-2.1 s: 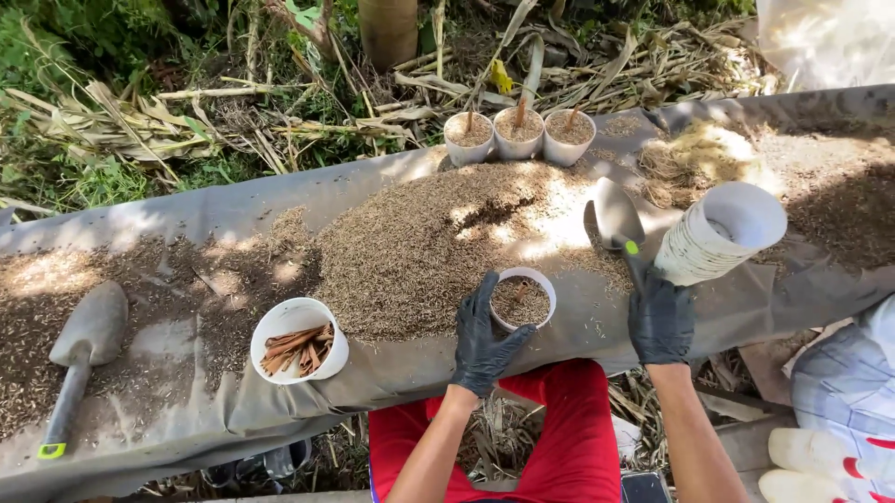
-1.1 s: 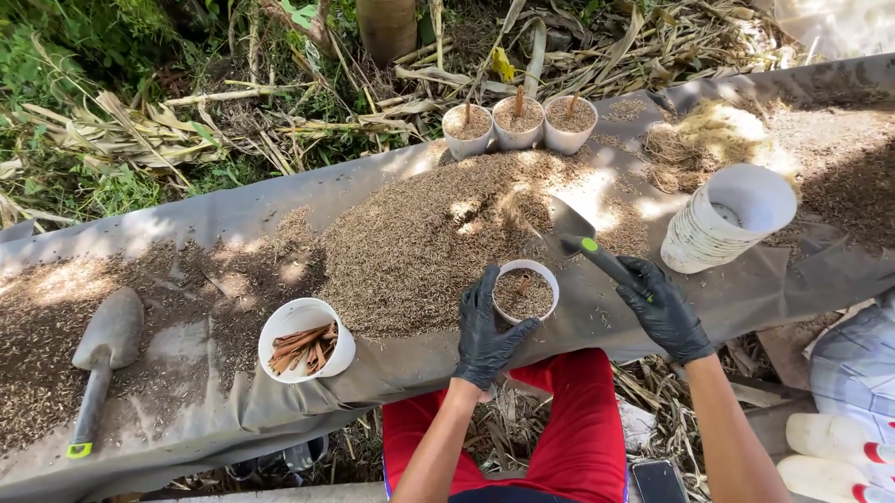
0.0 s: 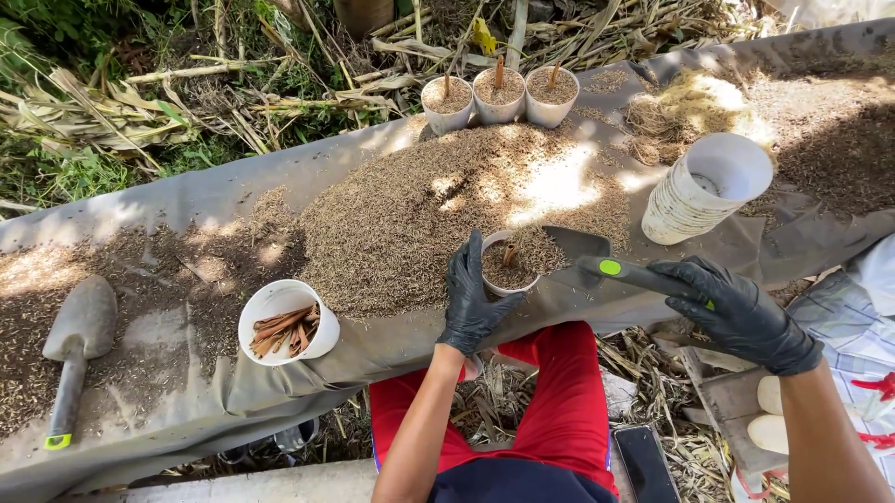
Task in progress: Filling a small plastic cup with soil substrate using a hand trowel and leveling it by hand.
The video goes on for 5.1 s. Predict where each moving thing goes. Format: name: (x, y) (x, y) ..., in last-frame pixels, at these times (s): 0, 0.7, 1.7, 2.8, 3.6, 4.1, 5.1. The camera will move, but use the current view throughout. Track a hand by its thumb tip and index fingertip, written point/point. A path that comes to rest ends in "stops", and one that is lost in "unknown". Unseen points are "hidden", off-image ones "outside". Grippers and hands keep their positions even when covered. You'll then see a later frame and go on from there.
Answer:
hand trowel with green-accented gray handle: (608, 267) (609, 255) (614, 254) (612, 249) (557, 232) (609, 258) (616, 261)
left hand: (523, 287)/(473, 231) (529, 295)/(484, 233) (530, 291)/(494, 237) (542, 288)/(490, 229) (515, 304)/(485, 237) (528, 295)/(481, 238) (531, 289)/(486, 234)
right hand: (678, 303)/(661, 269) (678, 284)/(658, 249) (688, 279)/(667, 248) (686, 280)/(672, 251) (592, 261)/(591, 241) (669, 294)/(661, 262) (686, 295)/(670, 262)

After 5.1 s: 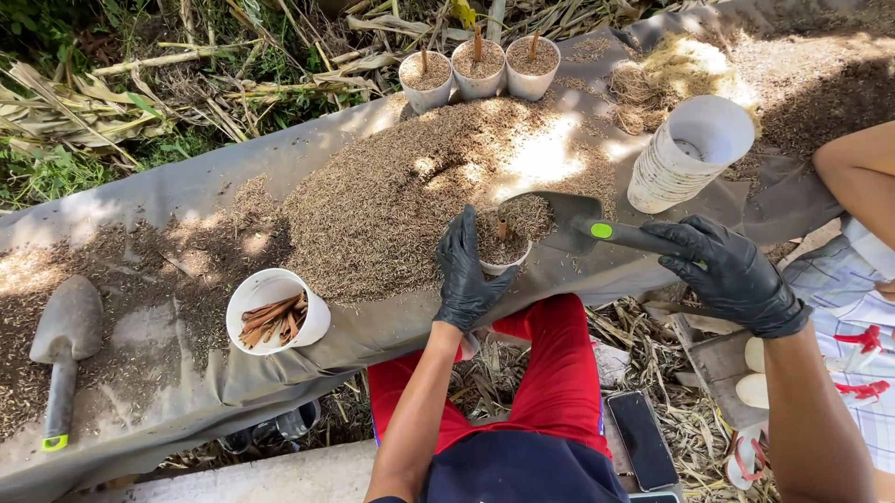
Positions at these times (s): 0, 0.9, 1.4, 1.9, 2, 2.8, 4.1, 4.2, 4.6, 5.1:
hand trowel with green-accented gray handle: (600, 229) (584, 225) (579, 223) (587, 211) (548, 208) (593, 222) (564, 207) (521, 203) (543, 198) (590, 218)
right hand: (670, 259)/(653, 227) (652, 247)/(635, 218) (657, 237)/(628, 215) (630, 244)/(619, 214) (589, 235)/(579, 218) (653, 254)/(647, 222) (608, 236)/(604, 227) (561, 221)/(555, 212) (585, 223)/(584, 203) (647, 249)/(642, 218)

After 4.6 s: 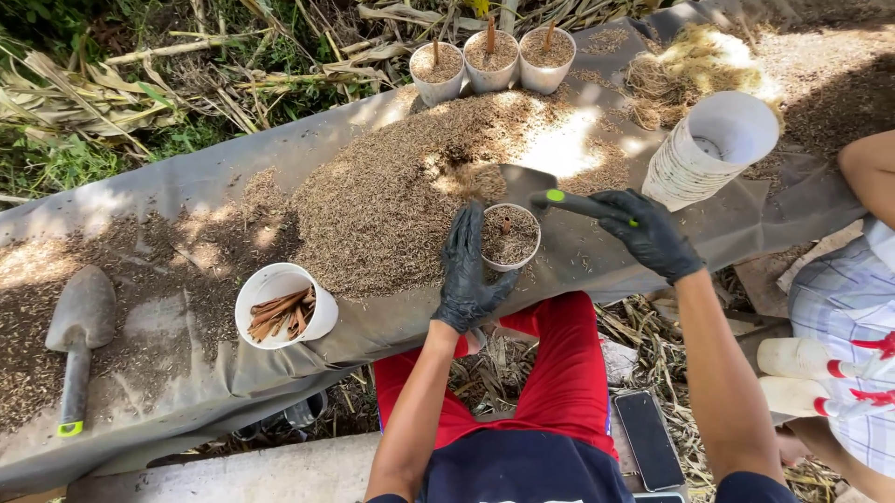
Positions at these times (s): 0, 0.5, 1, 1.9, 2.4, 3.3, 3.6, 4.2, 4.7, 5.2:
hand trowel with green-accented gray handle: (555, 196) (604, 217) (609, 233) (623, 232) (609, 228) (602, 225) (606, 228) (583, 223) stops
left hand: (522, 268)/(480, 204) (531, 250)/(472, 200) (529, 254)/(467, 204) (526, 248)/(473, 200) (531, 248)/(472, 193) (526, 250)/(474, 195) (524, 246)/(474, 195) (531, 244)/(475, 190) (529, 249)/(489, 196) (529, 253)/(498, 199)
right hand: (598, 222)/(597, 202) (662, 251)/(658, 219) (673, 271)/(664, 235) (688, 272)/(682, 237) (674, 263)/(664, 231) (667, 261)/(659, 229) (672, 265)/(662, 232) (648, 256)/(638, 239) stops

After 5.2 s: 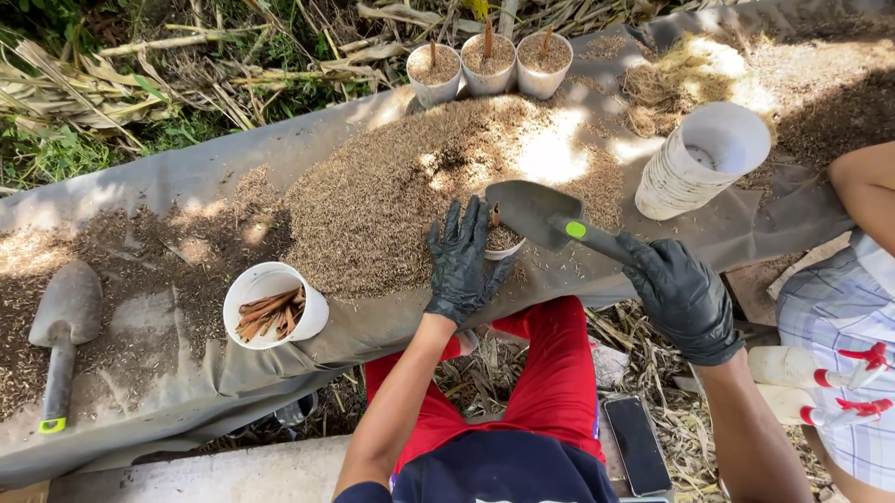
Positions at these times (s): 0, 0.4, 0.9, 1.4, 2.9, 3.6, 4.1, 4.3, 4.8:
hand trowel with green-accented gray handle: (573, 228) (582, 227) (590, 231) (617, 234) (591, 203) (573, 165) (586, 161) (580, 154) (578, 165)
left hand: (520, 258)/(490, 203) (516, 252)/(491, 196) (513, 255)/(483, 201) (513, 265)/(483, 203) (506, 248)/(484, 198) (518, 258)/(482, 201) (512, 250)/(481, 203) (512, 244)/(476, 194) (511, 250)/(468, 202)
right hand: (631, 263)/(628, 240) (641, 268)/(636, 239) (646, 280)/(642, 246) (649, 284)/(655, 265) (617, 249)/(625, 231) (597, 210)/(607, 187) (603, 212)/(615, 193) (601, 205)/(612, 179) (598, 215)/(608, 193)

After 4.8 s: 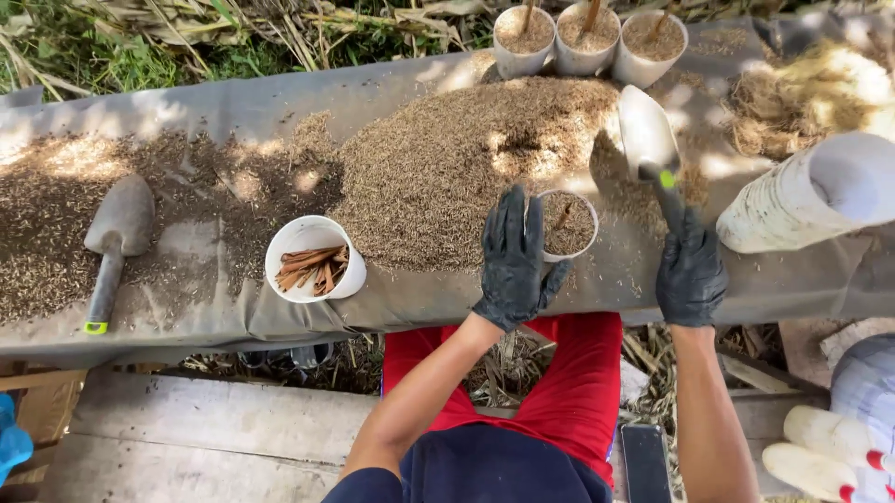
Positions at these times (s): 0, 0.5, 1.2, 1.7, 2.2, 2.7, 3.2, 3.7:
left hand: (574, 257)/(540, 197) (563, 273)/(540, 217) (573, 272)/(562, 220) (565, 263)/(528, 203) (580, 261)/(533, 188) (573, 262)/(531, 196) (565, 261)/(518, 199) (554, 265)/(546, 212)
right hand: (673, 235)/(691, 213) (673, 233)/(688, 210) (671, 233)/(683, 205) (681, 232)/(700, 209) (678, 214)/(698, 199) (666, 221)/(674, 187) (670, 228)/(682, 192) (662, 222)/(685, 192)

